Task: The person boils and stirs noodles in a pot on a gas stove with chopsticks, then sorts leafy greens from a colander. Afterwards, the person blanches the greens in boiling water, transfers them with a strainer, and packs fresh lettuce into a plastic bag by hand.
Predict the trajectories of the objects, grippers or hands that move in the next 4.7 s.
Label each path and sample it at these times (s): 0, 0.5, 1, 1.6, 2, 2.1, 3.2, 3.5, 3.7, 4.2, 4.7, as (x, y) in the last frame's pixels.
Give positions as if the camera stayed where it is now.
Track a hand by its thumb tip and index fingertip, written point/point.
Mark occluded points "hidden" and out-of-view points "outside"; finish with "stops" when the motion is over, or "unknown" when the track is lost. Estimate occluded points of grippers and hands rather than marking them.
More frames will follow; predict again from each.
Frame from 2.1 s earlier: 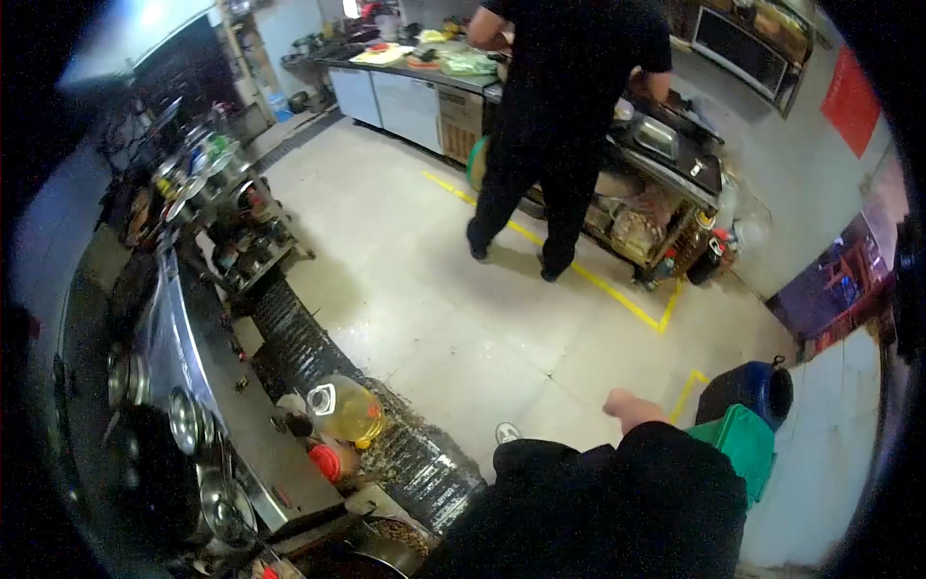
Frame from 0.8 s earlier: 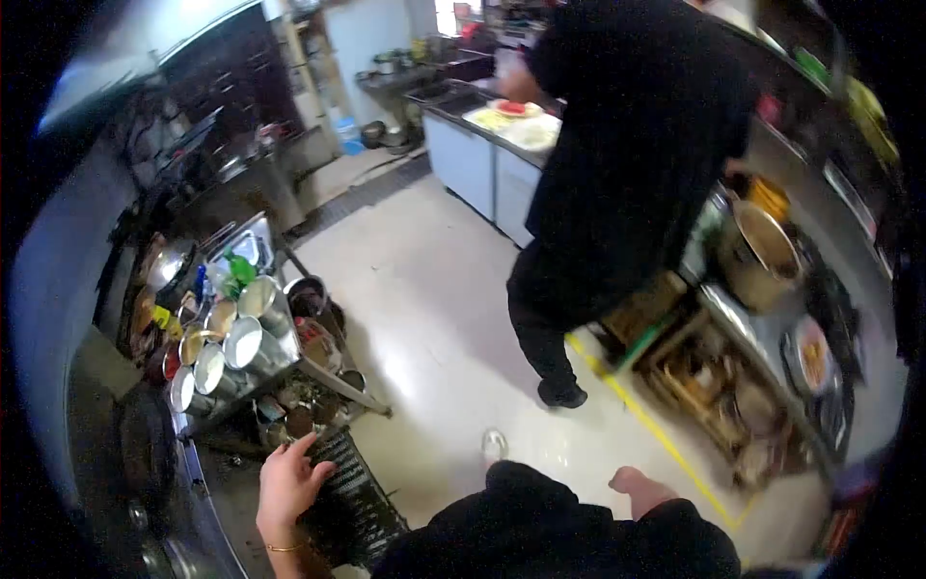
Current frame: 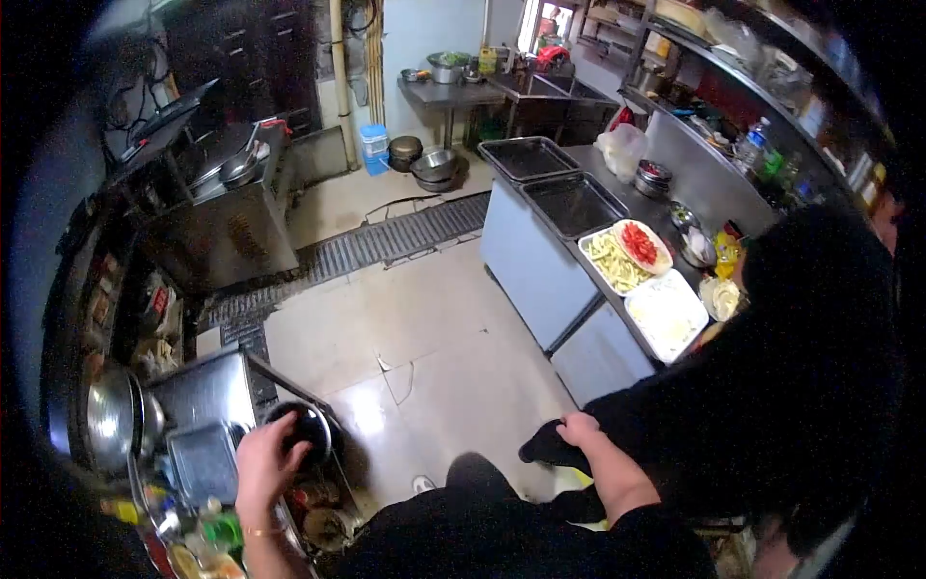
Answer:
steel colander of leafy greens: (449, 59) (449, 59) (449, 59) (449, 59) (448, 57) (449, 56) (499, 65) (498, 64) (492, 67) (456, 74) (445, 74)
deep saucepan with cloth-wrapped handle: (447, 74) (447, 74) (447, 74) (447, 74) (447, 74) (447, 74) (436, 73) (442, 70) (444, 67) (438, 41) (444, 53)
left hand: (306, 448)/(290, 420) (337, 206)/(330, 191) (347, 130)/(340, 127) (409, 80)/(407, 81) (434, 71)/(434, 73) (433, 69)/(433, 71) (423, 69)/(418, 65) (439, 74)/(446, 79) (442, 70)/(443, 72) (425, 43)/(424, 46) (418, 57)/(415, 59)
right hand: (559, 429)/(564, 424) (497, 260)/(499, 262) (477, 91)/(481, 90) (474, 75)/(475, 78) (455, 67)/(454, 70) (458, 67)/(457, 69) (496, 82)/(500, 85) (497, 80)/(500, 84) (494, 82)/(497, 87) (457, 94)/(458, 98) (448, 86)/(450, 92)

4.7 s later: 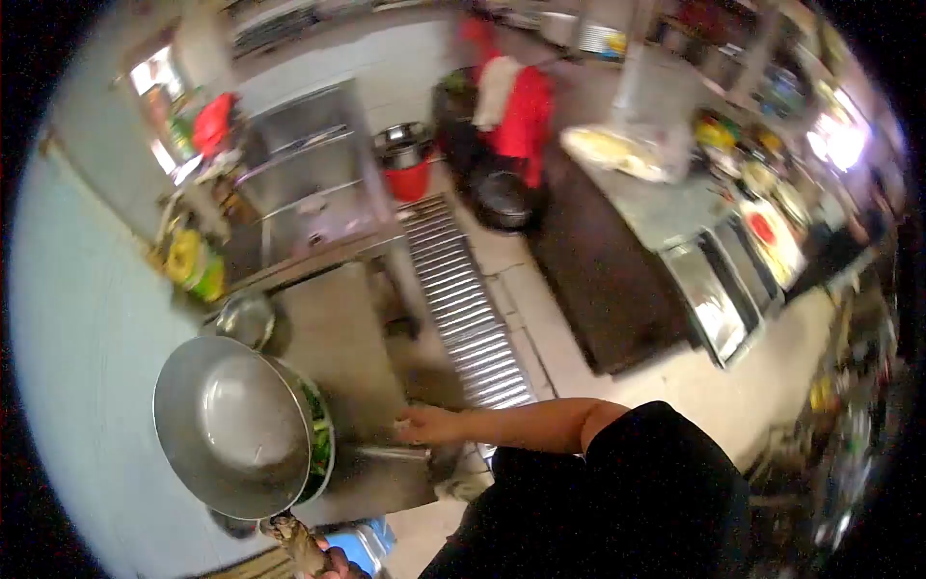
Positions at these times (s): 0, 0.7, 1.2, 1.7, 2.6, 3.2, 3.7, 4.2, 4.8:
deep saucepan with cloth-wrapped handle: (233, 427) (774, 329) (839, 320) (851, 312) (861, 297) (873, 289) (875, 290) (891, 317) (896, 343)
left hand: (330, 567)/(340, 574) (765, 409)/(762, 411) (831, 348)/(828, 349) (842, 307)/(842, 311) (859, 299)/(858, 301) (872, 292)/(871, 293) (873, 292)/(873, 293) (887, 310)/(887, 312) (893, 330)/(892, 334)
right hand: (400, 436)/(400, 427) (711, 510)/(710, 515) (741, 479)/(737, 483) (789, 438)/(785, 445) (841, 357)/(840, 359) (850, 371)/(848, 375) (875, 333)/(874, 335) (883, 350)/(882, 351) (891, 352)/(890, 353)

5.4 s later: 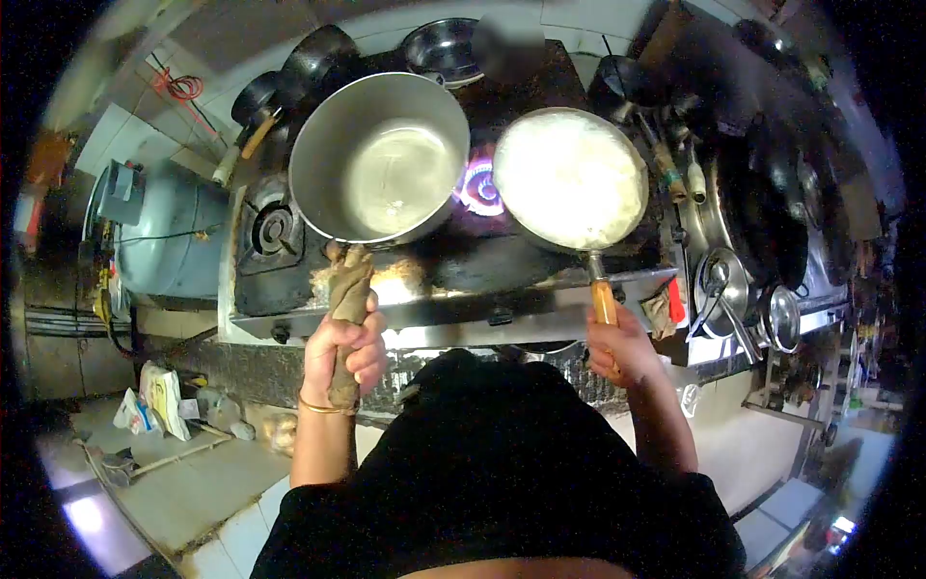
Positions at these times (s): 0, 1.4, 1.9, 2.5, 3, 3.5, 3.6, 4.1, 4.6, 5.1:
deep saucepan with cloth-wrapped handle: (380, 159) (472, 151) (471, 145) (483, 142) (480, 147) stops
hammered steel pan with wooden handle: (570, 179) (597, 98) (553, 94) (531, 81) (527, 51) (522, 43) (530, 16) outside (271, 99) (227, 229)
pale wide noodles: (570, 179) (594, 104) (543, 105) (497, 146) (480, 163) (472, 159) stops
left hand: (352, 330)/(369, 303) (485, 269)/(500, 264) (492, 263)/(501, 258) (492, 270)/(497, 262) (470, 275)/(487, 264) (446, 283)/(480, 270) (438, 286)/(471, 266) (392, 321)/(372, 253) (371, 315)/(386, 258) (242, 321)/(250, 312)
right hand: (589, 330)/(592, 316) (687, 281)/(678, 255) (653, 257)/(649, 239) (640, 235)/(641, 213) (656, 202)/(662, 165) (716, 183)/(712, 134) (732, 185)/(729, 125) (796, 169)/(795, 84) (390, 315)/(388, 254) (701, 307)/(701, 299)

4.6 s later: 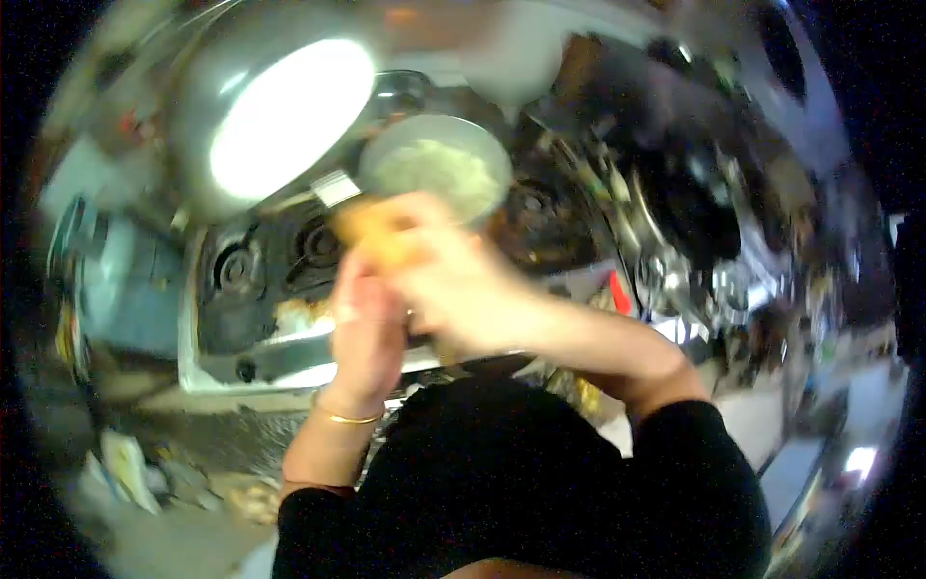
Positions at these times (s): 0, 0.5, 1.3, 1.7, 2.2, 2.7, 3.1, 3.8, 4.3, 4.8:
hammered steel pan with wooden handle: (275, 109) (198, 254) (206, 258) stops
black chopsticks: hidden hidden hidden (459, 203) (481, 182) (495, 159) (477, 178) (487, 169) (478, 188) (483, 167)
left hand: (376, 281)/(381, 239) (218, 344)/(227, 334) (201, 398)/(229, 366) (403, 298)/(440, 286) (442, 297)/(464, 283) (444, 295)/(466, 282) (445, 297)/(466, 283) (443, 301)/(464, 282) (429, 316)/(450, 297) (367, 339)/(380, 332)
right hand: (398, 271)/(390, 224) (650, 292)/(649, 285) (706, 275)/(700, 275) (482, 192)/(475, 192) (493, 178)/(486, 180) (534, 137)/(517, 146) (494, 183)/(489, 178) (519, 147)/(503, 156) (497, 171)/(484, 183) (499, 172)/(498, 171)

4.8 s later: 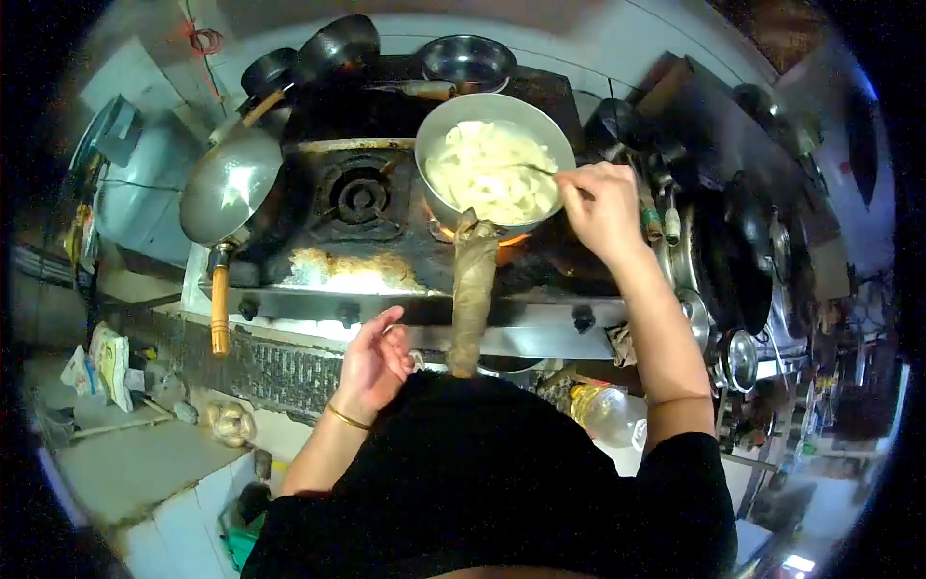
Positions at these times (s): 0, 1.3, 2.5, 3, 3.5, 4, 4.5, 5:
black chopsticks: (553, 174) (516, 140) (523, 186) (572, 176) (611, 264) (676, 357) (672, 345) (672, 345)
left hand: (381, 318)/(396, 312) (362, 335)/(371, 331) (347, 343)/(356, 339) (355, 341)/(364, 336) (435, 331)/(447, 336) (395, 396)/(393, 395) (417, 417)/(414, 416) (362, 447)/(363, 444)
right hand: (569, 185)/(568, 182) (545, 141)/(540, 144) (522, 179)/(514, 191) (587, 189)/(589, 186) (691, 295)/(674, 289) (679, 388)/(690, 380) (634, 404)/(666, 392) (504, 493)/(512, 482)

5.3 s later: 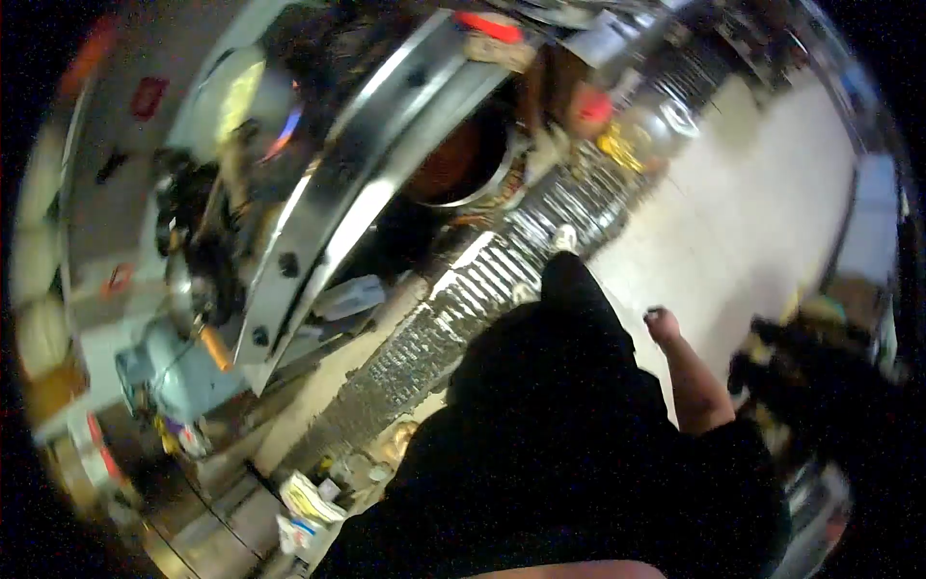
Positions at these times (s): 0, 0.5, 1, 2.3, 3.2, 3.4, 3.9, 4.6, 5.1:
left hand: (441, 409)/(442, 407) (469, 300)/(458, 277) (715, 208)/(712, 191) unknown
right hand: (643, 315)/(649, 311) (677, 328)/(677, 322) (737, 383)/(733, 386) unknown

